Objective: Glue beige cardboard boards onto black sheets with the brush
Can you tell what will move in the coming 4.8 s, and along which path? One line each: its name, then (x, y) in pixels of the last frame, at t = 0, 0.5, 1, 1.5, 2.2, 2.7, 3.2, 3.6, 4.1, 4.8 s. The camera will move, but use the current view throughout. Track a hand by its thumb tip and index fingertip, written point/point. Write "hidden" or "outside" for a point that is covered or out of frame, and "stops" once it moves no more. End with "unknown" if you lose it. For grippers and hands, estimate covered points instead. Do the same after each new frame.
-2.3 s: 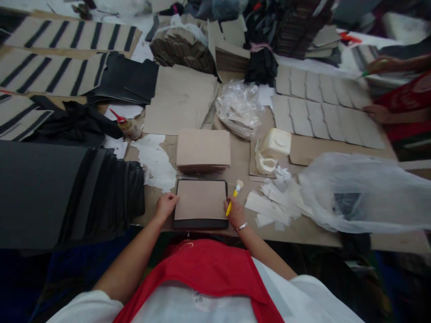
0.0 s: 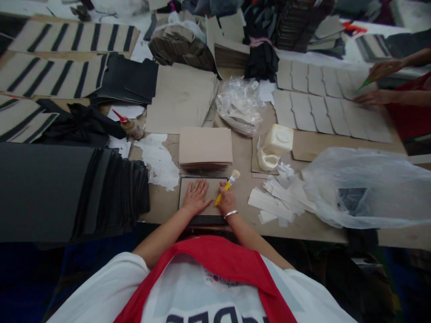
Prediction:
yellow-handled glue brush: (226, 188) (219, 187) (228, 183) (257, 204) (259, 209) (256, 215) (266, 214) (257, 208) (235, 180) (233, 175)
white paper strip: hidden hidden hidden hidden hidden (261, 211) (257, 214) (240, 208) (206, 186) (203, 183)
left hand: (210, 200)/(207, 184) (197, 212)/(200, 203) (197, 211)/(199, 203) (228, 221)/(229, 205) (230, 221)/(231, 218) (243, 216)/(241, 218) (247, 211)/(253, 210) (233, 205)/(230, 213) (189, 184)/(189, 188) (184, 183)/(183, 188)
right hand: (218, 196)/(216, 189) (219, 183)/(215, 182) (223, 181)/(223, 182) (252, 206)/(250, 196) (256, 210)/(253, 207) (252, 216)/(249, 211) (258, 213)/(257, 209) (245, 213)/(249, 206) (224, 182)/(230, 178) (222, 178)/(227, 174)

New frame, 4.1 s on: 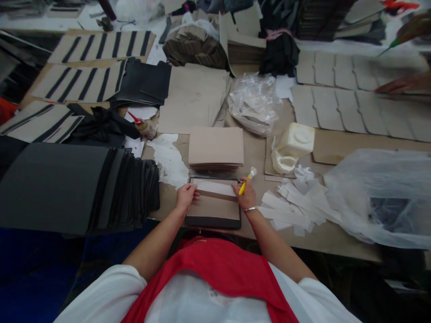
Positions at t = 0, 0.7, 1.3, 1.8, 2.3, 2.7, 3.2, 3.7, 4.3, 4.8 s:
yellow-handled glue brush: (246, 182) (244, 177) (244, 178) (253, 184) (242, 190) (234, 193) (234, 195) (259, 199) (263, 206) (245, 203)
black sheet: (53, 184) (53, 184) (53, 184) (53, 184) (53, 184) (53, 184) (73, 181) (87, 202) (215, 205) (212, 207)
left hand: (198, 184)/(198, 189) (193, 183)/(192, 188) (193, 183)/(192, 189) (209, 190)/(208, 180) (193, 204)/(185, 188) (43, 199)/outside (5, 197)/outside (63, 224)/(56, 214) (194, 210)/(190, 209) (234, 194)/(234, 181)
right hand: (234, 184)/(240, 180) (232, 180)/(238, 175) (232, 180)/(237, 176) (240, 188)/(242, 181) (232, 195)/(235, 186) (218, 204)/(221, 194) (219, 207)/(220, 196) (249, 203)/(249, 197) (256, 208)/(255, 202) (235, 210)/(236, 202)

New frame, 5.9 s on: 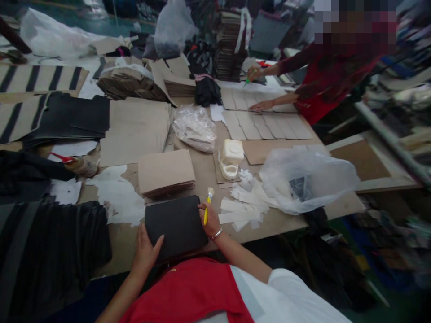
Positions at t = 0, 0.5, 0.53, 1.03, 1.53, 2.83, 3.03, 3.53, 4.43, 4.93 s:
yellow-handled glue brush: (207, 206) (244, 171) (241, 171) (239, 182) (249, 178) (191, 148) (201, 165) (218, 169) (197, 178) (215, 197)
beige cardboard board: (166, 170) (166, 170) (166, 170) (166, 170) (166, 170) (166, 170) (166, 170) (166, 169) (132, 167) (171, 202)
right hand: (203, 209)/(204, 201) (242, 168)/(240, 171) (240, 168)/(238, 170) (240, 184)/(237, 181) (248, 176)/(246, 178) (188, 147)/(188, 149) (195, 162)/(196, 165) (216, 167)/(215, 162) (185, 182)/(189, 178) (203, 202)/(208, 197)

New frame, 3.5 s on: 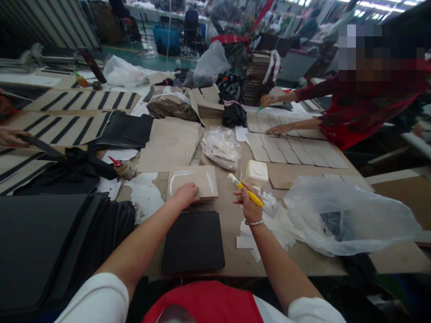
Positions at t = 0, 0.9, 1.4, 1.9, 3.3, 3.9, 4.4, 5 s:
yellow-handled glue brush: (245, 190) (224, 196) (239, 218) (229, 233) (225, 228) (222, 228) (225, 227) (191, 220)
beige cardboard board: (193, 183) (171, 178) (197, 215) (194, 239) stops
left hand: (197, 199)/(196, 193) (165, 200)/(160, 198) (161, 229)/(164, 225) (167, 250)/(167, 255) (167, 245)/(165, 253) (166, 242)/(164, 240) (166, 246)/(160, 254) (189, 254)/(190, 243)
right hand: (243, 189)/(241, 183) (213, 199)/(216, 195) (227, 222)/(231, 217) (220, 237)/(222, 234) (216, 234)/(217, 229) (215, 234)/(216, 229) (216, 234)/(219, 229) (187, 218)/(186, 219)

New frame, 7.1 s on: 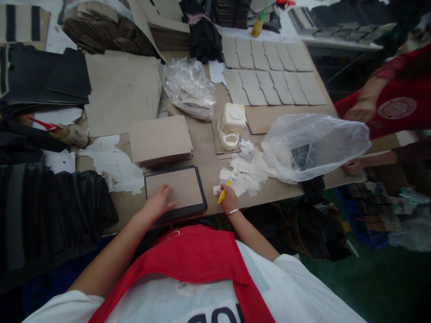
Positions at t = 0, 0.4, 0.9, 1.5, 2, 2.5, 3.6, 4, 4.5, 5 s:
yellow-handled glue brush: (226, 188) (225, 192) (225, 188) (206, 180) (201, 169) (199, 168) (192, 175) (187, 176) (169, 186) (194, 183)
white paper strip: hidden (225, 190) (223, 189) (184, 197) (166, 177) (168, 175) (168, 176) (168, 176) (168, 176) hidden
black sheet: outside outside outside outside outside outside outside outside outside (126, 201)
left hand: (173, 203)/(171, 191) (169, 200)/(167, 189) (187, 198)/(189, 184) (194, 193)/(190, 196) (152, 183)/(152, 186) (151, 178)/(148, 184) (167, 193)/(157, 179) (26, 247)/outside outside (59, 236)/(52, 233)
right hand: (219, 191)/(220, 187) (221, 192)/(220, 187) (217, 190)/(218, 186) (193, 188)/(199, 181) (191, 173)/(196, 170) (190, 174)/(193, 169) (188, 183)/(183, 179) (178, 188)/(176, 181) (161, 202)/(156, 196) (184, 188)/(187, 182)

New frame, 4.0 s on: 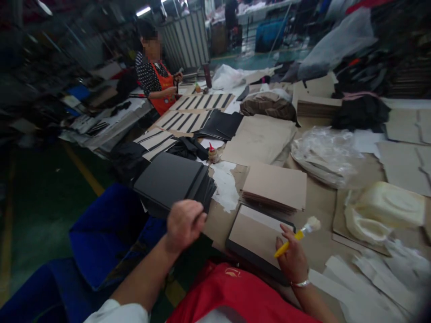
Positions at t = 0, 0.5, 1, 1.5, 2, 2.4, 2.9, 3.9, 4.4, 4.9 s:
yellow-handled glue brush: (296, 237) (283, 236) (315, 255) (310, 247) (277, 183) (289, 165) (326, 209) (336, 244) (342, 265) (313, 250)
black sheet: (170, 180) (168, 178) (239, 221) (260, 237) (261, 243) stops
beige cardboard board: (275, 186) (275, 186) (275, 186) (275, 186) (275, 186) (275, 186) (275, 186) (276, 188) (278, 238) (263, 235)
left hand: (202, 214)/(203, 200) (146, 177)/(140, 169) (212, 218)/(205, 212) (235, 229)/(232, 227) (280, 217)/(284, 201) (280, 213)/(285, 200) (279, 203)/(281, 196) (270, 200)/(266, 191) (247, 226)/(245, 229) (235, 230)/(233, 236)
right hand: (277, 241)/(281, 234) (266, 244)/(268, 237) (301, 252)/(304, 246) (294, 247)/(299, 244) (276, 178)/(273, 182) (285, 160)/(285, 165) (324, 204)/(320, 208) unknown

